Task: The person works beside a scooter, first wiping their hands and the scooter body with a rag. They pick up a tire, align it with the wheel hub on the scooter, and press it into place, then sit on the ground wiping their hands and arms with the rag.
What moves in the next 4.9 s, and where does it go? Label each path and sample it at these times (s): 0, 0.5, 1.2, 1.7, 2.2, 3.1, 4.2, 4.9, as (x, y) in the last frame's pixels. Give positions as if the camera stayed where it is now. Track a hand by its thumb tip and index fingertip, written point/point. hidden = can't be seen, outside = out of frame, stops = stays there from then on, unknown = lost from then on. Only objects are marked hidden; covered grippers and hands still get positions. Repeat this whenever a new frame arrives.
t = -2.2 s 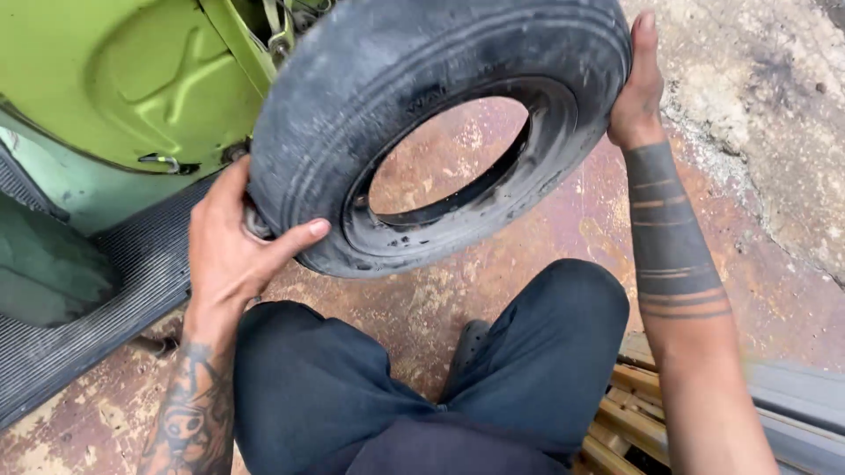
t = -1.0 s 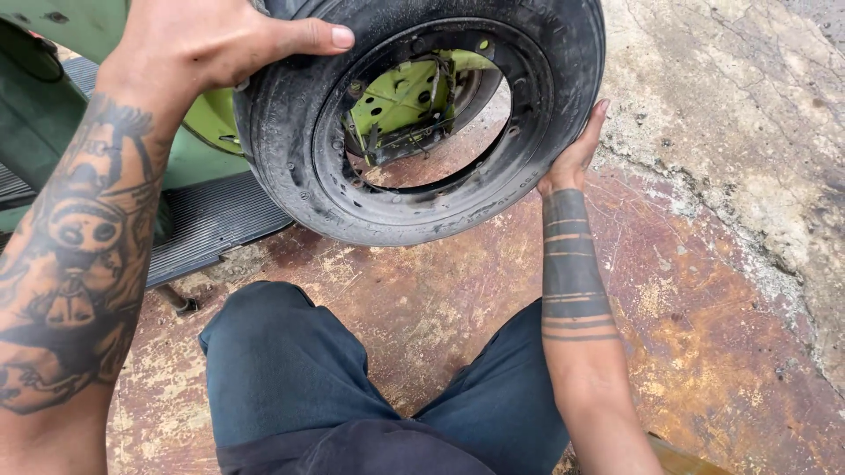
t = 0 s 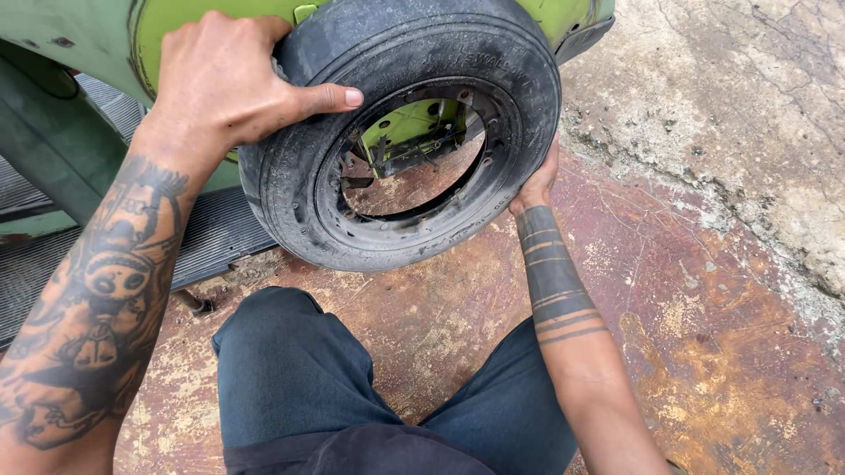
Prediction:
black scooter tire on rim: (400, 129) (405, 117) (398, 106) (390, 109) (390, 114) (412, 106) (386, 120) (505, 220)
gray rag: (277, 66) (280, 76) (283, 91) (264, 101) (262, 125) (274, 150) (236, 112) (379, 288)
right hand: (566, 128)/(540, 106) (564, 114)/(540, 98) (550, 106)/(541, 95) (546, 104)/(519, 89) (558, 90)/(529, 77) (575, 85)/(553, 67) (550, 120)/(537, 107) (653, 159)/(640, 151)

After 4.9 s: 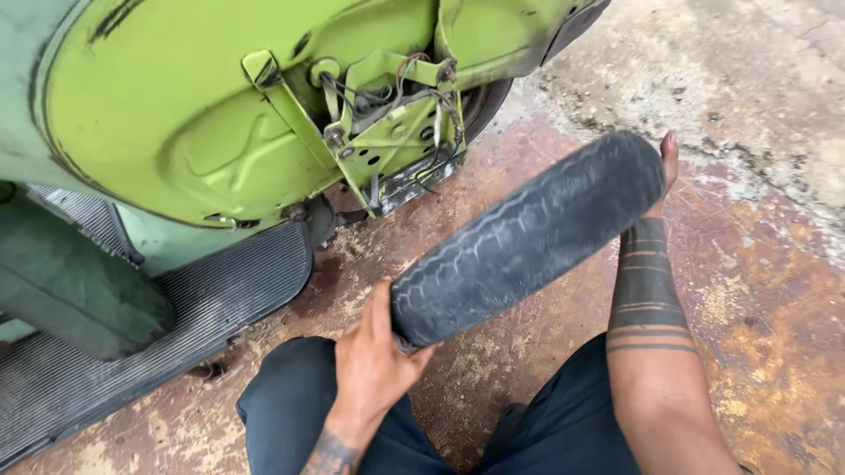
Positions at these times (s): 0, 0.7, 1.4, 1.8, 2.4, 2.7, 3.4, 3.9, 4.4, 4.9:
black scooter tire on rim: (528, 240) (605, 261) (610, 246) (578, 240) (555, 252) (523, 259) (395, 176) (415, 157) (410, 161) (398, 157)
gray rag: (404, 346) hidden hidden hidden hidden hidden (194, 268) (217, 216) (252, 323) (298, 340)
left hand: (436, 341)/(382, 276) (508, 272)/(534, 202) (607, 326)/(563, 230) (524, 296)/(505, 211) (465, 318)/(439, 250) (442, 325)/(406, 242) (253, 246)/(227, 167) (292, 196)/(240, 133) (281, 294)/(238, 257) (329, 315)/(290, 288)
right hand: (680, 145)/(663, 137) (777, 177)/(713, 189) (687, 158)/(677, 214) (742, 164)/(754, 178) (653, 263)/(622, 237) (613, 279)/(598, 249) (544, 224)/(547, 182) (545, 219)/(535, 188) (600, 176)/(597, 123) (586, 134)/(595, 65)

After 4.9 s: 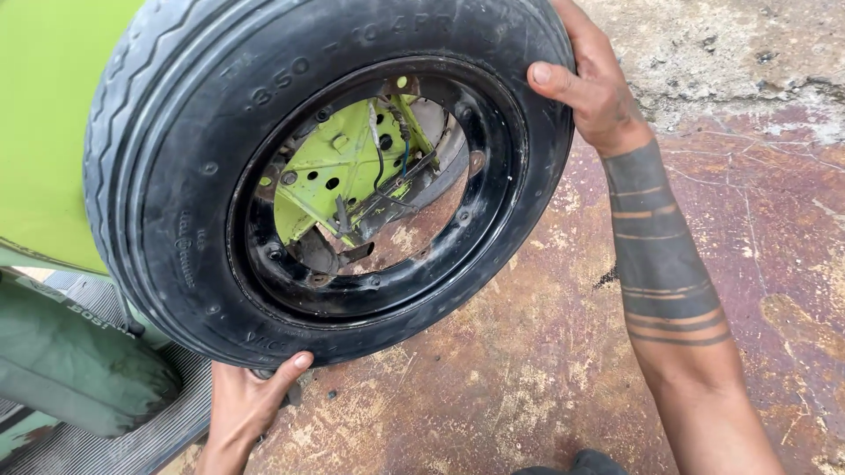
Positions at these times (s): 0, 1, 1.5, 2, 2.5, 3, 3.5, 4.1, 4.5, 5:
black scooter tire on rim: (333, 165) (338, 167) (340, 168) (341, 169) (331, 171) (359, 162) (346, 161) (335, 162) (334, 158) (322, 160)
gray rag: (285, 392) (380, 369) (398, 341) (406, 332) (367, 359) (358, 366) (405, 357) (421, 354) (416, 352) (404, 355)
left hand: (314, 359)/(276, 335) (365, 322)/(381, 326) (363, 304)/(369, 295) (361, 306)/(371, 295) (344, 329)/(345, 320) (358, 320)/(325, 319) (390, 306)/(395, 324) (401, 306)/(407, 312) (397, 305)/(399, 311) (383, 308)/(386, 320)
right hand: (532, 78)/outside (396, 61)/(405, 17) unknown

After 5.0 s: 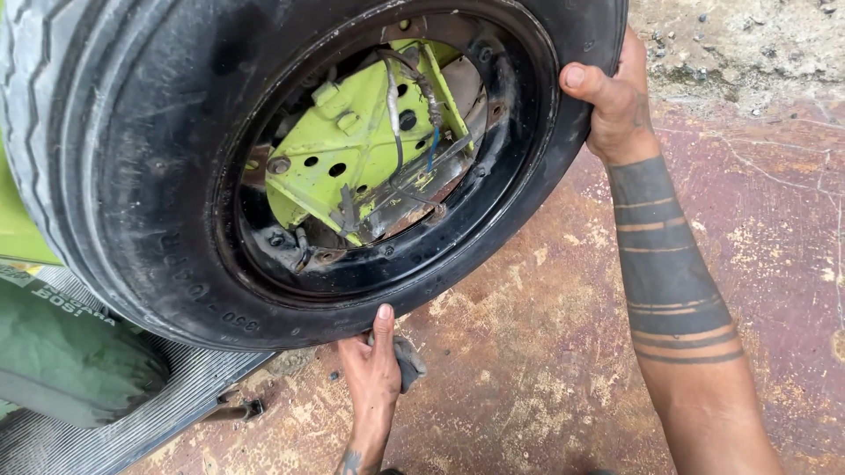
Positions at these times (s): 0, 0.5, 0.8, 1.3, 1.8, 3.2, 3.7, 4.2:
black scooter tire on rim: (323, 135) (328, 126) (330, 128) (321, 128) (353, 129) (310, 143) stops
gray rag: (408, 363) (385, 350) (392, 350) (364, 388) (191, 365) (124, 327) (134, 343) (149, 343)
left hand: (388, 310)/(391, 320) (370, 297)/(358, 295) (373, 298)/(368, 300) (365, 316)/(381, 337) (242, 292)/(110, 233) (215, 300)/(113, 237) (221, 310)/(123, 249) (217, 312)/(131, 230)
right hand: (569, 78)/(565, 15) (573, 101)/(579, 29) (573, 84)/(573, 18) (567, 84)/(565, 17) (569, 81)/(569, 16) (565, 84)/(580, 23) (556, 86)/(576, 15) (566, 70)/(567, 24)

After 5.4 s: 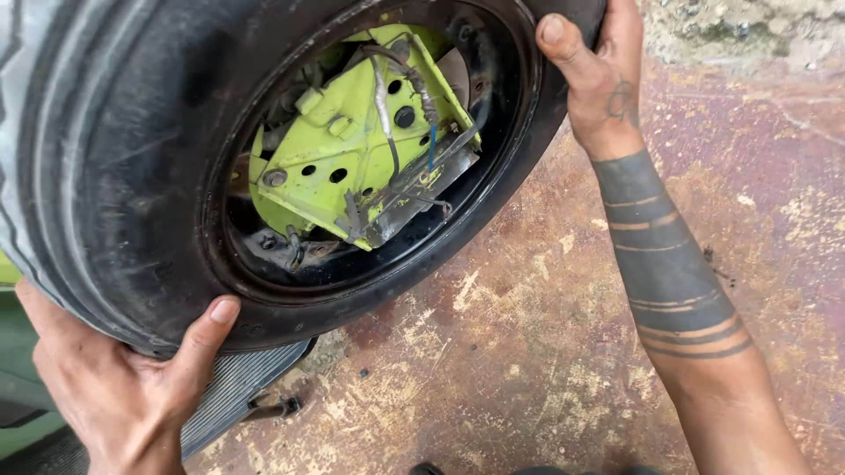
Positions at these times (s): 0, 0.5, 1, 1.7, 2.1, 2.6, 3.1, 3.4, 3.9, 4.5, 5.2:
black scooter tire on rim: (297, 129) (311, 120) (301, 108) stops
gray rag: (156, 352) (186, 401) (259, 417) (335, 433) (338, 444) (355, 399) (464, 321) (459, 298) (548, 277) (577, 260) (518, 292)
left hand: (234, 295)/(53, 243) (234, 275)/(85, 223) (179, 328)/outside (380, 420)/(365, 373) (377, 432)/(376, 387) (382, 386)/(388, 351) (441, 289)/(443, 268) (401, 217)/(470, 219) (513, 211)/(571, 207) (520, 181)/(581, 191) (481, 202)/(538, 207)
right hand: (552, 30)/outside (546, 36)/outside (581, 182)/(607, 137) (503, 198)/(485, 145) (521, 187)/(491, 142) (498, 236)/(464, 208) (455, 369)/(446, 280) (442, 331)/(434, 291) (561, 291)/(534, 251) (567, 271)/(554, 250) (516, 303)/(514, 304)

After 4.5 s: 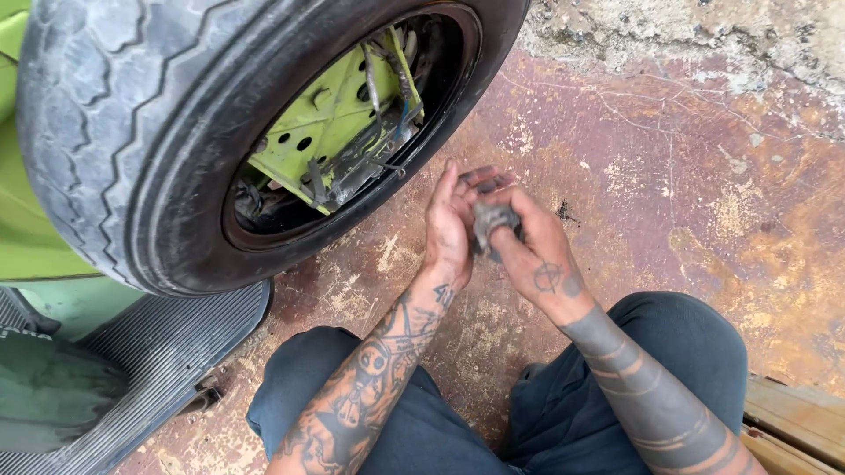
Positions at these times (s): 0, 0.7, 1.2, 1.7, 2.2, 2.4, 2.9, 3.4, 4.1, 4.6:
gray rag: (494, 223) (451, 252) (468, 255) (456, 244) (474, 255) (457, 292) (513, 247) (526, 246) (519, 228) (490, 233)
left hand: (445, 164)/(487, 171) (406, 181)/(451, 184) (449, 184)/(497, 185) (412, 183)/(458, 185) (451, 187)/(495, 191) (432, 184)/(468, 184) (495, 204)/(520, 216) (517, 210)/(524, 217) (502, 207)/(517, 216) (484, 234)/(486, 202)
right hand: (488, 232)/(477, 217) (450, 261)/(448, 262) (465, 249)/(452, 244) (453, 245)/(445, 248) (469, 251)/(455, 243) (448, 290)/(440, 285) (493, 249)/(495, 233) (524, 217)/(527, 202) (524, 227)/(513, 198) (496, 260)/(480, 213)

